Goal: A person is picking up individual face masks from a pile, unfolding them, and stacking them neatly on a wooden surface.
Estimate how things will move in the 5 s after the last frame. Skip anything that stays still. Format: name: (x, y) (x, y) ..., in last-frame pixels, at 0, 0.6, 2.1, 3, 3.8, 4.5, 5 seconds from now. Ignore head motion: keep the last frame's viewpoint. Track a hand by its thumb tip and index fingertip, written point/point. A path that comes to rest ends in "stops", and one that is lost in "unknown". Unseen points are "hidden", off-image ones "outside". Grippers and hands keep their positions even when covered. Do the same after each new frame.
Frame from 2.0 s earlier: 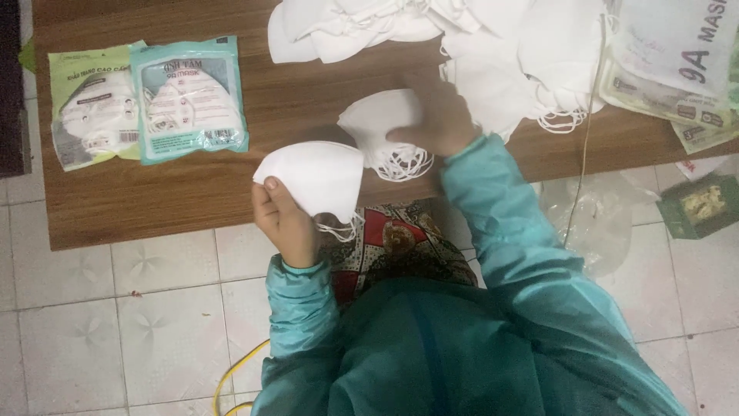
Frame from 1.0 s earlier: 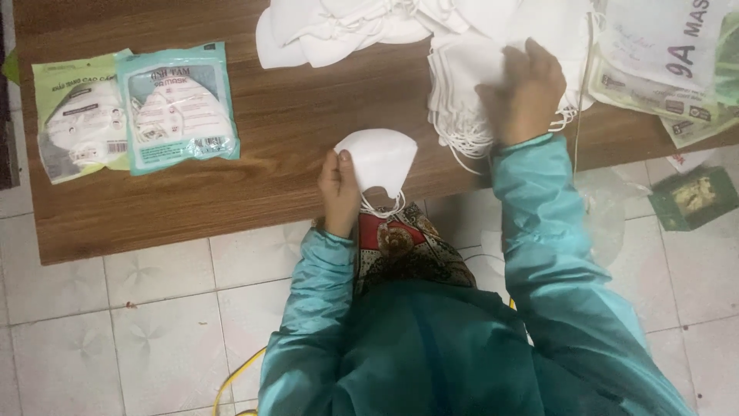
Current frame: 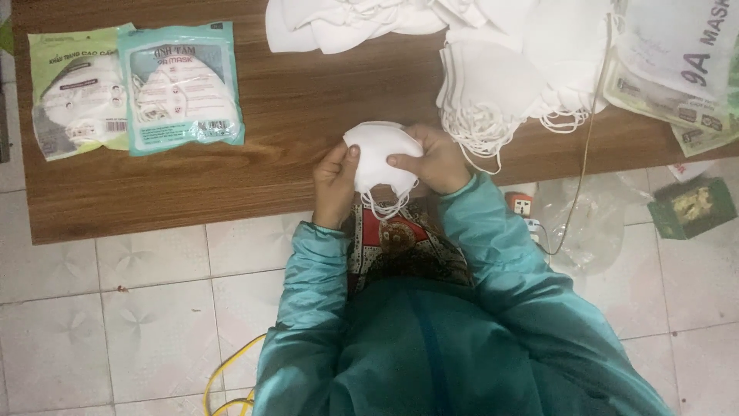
right hand: (386, 161)/(394, 143) (484, 95)/(517, 42) (427, 143)/(445, 104) (381, 168)/(404, 111) (479, 98)/(507, 46) (422, 135)/(424, 130) (398, 135)/(402, 130)

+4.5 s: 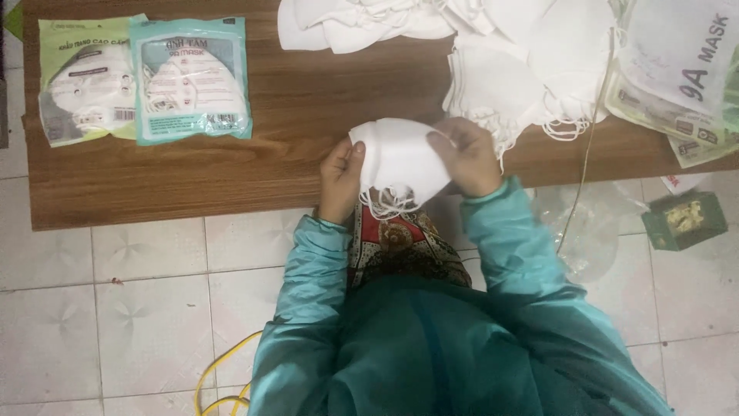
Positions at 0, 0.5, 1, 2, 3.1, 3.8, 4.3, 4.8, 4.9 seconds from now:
stack of white face masks: (379, 157) (388, 160) (393, 160) (391, 161) (387, 159) (394, 160) stops
right hand: (427, 136)/(429, 131) (402, 136)/(407, 131) (489, 79)/(510, 54) (503, 84)/(509, 71) (385, 161)/(398, 148) (477, 95)/(507, 46) (491, 84)/(502, 55) (493, 85)/(502, 60) (494, 81)/(502, 68)

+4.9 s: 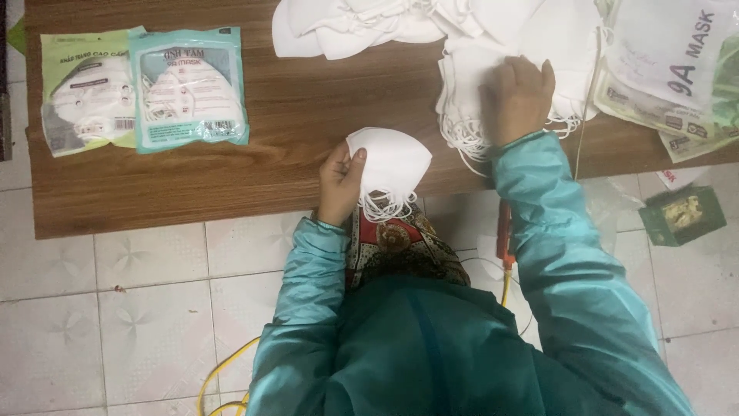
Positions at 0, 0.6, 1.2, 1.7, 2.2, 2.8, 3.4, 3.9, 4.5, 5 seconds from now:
right hand: (488, 85)/(496, 71) (494, 90)/(498, 77) (493, 93)/(500, 62) (494, 95)/(496, 49) (498, 91)/(495, 85) (499, 86)/(503, 81) (423, 141)/(424, 132) (399, 145)/(397, 137) (472, 108)/(489, 73) (473, 104)/(475, 88)

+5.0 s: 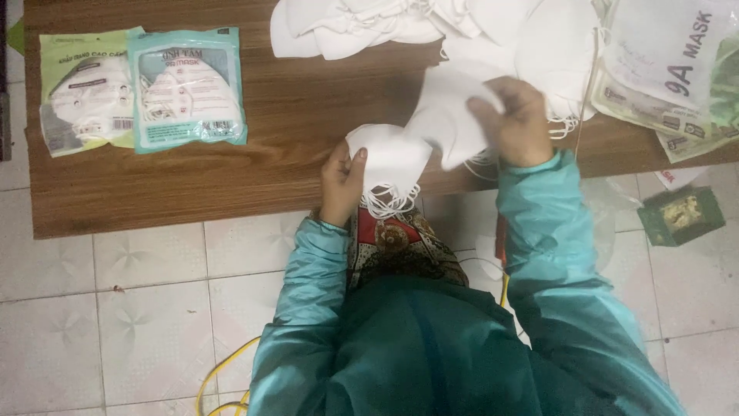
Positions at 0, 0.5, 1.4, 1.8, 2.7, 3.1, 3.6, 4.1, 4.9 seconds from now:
stack of white face masks: (388, 159) (389, 159) (395, 157) (393, 155) (385, 156) (392, 153) (397, 156) (388, 157) (366, 103)
left hand: (362, 155)/(356, 135) (355, 148)/(358, 133) (368, 159)/(362, 137) (366, 156)/(357, 135) (363, 146)/(363, 140) (363, 145)/(364, 142) (369, 150)/(370, 144) (361, 150)/(362, 143) (338, 89)/(340, 78)
right hand: (473, 104)/(475, 87) (402, 145)/(410, 137) (473, 107)/(505, 54) (484, 87)/(496, 66) (389, 134)/(394, 124) (442, 147)/(448, 127) (483, 176)/(483, 161) (496, 170)/(498, 152) (463, 97)/(486, 67)

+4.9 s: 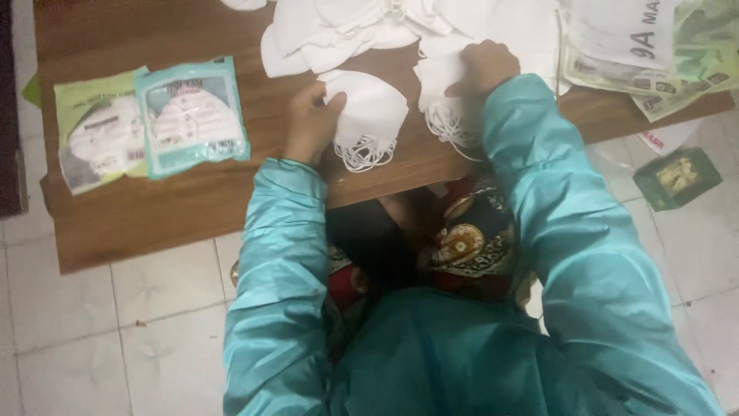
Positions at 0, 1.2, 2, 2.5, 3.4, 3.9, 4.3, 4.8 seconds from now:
stack of white face masks: (366, 109) (378, 73) (372, 88) (321, 45) (316, 52) (309, 50) (349, 75) (348, 75)
bundle of folded white face masks: hidden hidden hidden (378, 90) (386, 75) (382, 42) outside outside
left hand: (340, 99)/(340, 90) (343, 57)/(352, 58) (333, 61)/(344, 60) (284, 42)/(287, 46) (287, 48)/(281, 41) (292, 53)/(285, 47) (324, 60)/(331, 55) (326, 59)/(331, 54)
right hand: (452, 94)/(469, 64) (379, 61)/(384, 57) (378, 87)/(380, 84) (377, 68)/(385, 57) (405, 69)/(401, 45) (406, 53)/(401, 38) (378, 70)/(379, 68) (374, 71)/(377, 64)

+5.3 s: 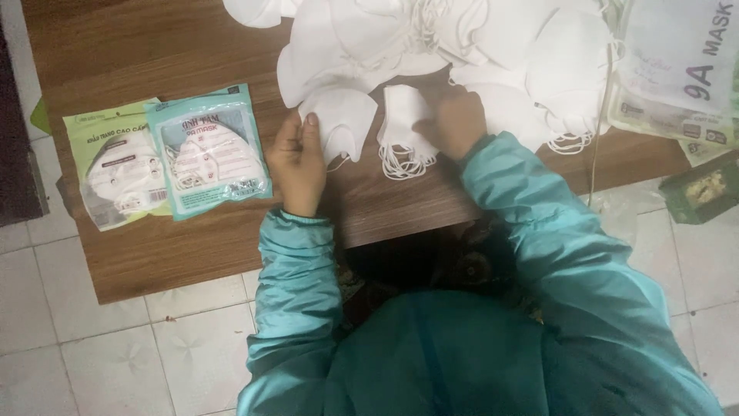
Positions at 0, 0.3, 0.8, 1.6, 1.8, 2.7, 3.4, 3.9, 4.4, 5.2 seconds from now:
stack of white face masks: (341, 119) (341, 121) (341, 121) (338, 127) (349, 132) (346, 125) (344, 126) (349, 132) (383, 146) (343, 124)
white face mask: hidden hidden hidden hidden hidden hidden (419, 137) (401, 144) hidden hidden
left hand: (306, 120)/(313, 108) (306, 119)/(312, 108) (315, 121)/(306, 109) (319, 119)/(323, 112) (330, 120)/(334, 113) (318, 122)/(313, 106) (307, 116)/(311, 106) (332, 122)/(334, 110) (352, 129)/(356, 117) (320, 122)/(312, 106)
right hand: (409, 123)/(427, 103) (402, 129)/(413, 101) (422, 121)/(413, 87) (400, 126)/(403, 96) (400, 122)/(401, 108) (416, 128)/(397, 81) (418, 122)/(418, 114) (409, 119)/(406, 115) (395, 124)/(393, 119) (413, 131)/(404, 87)

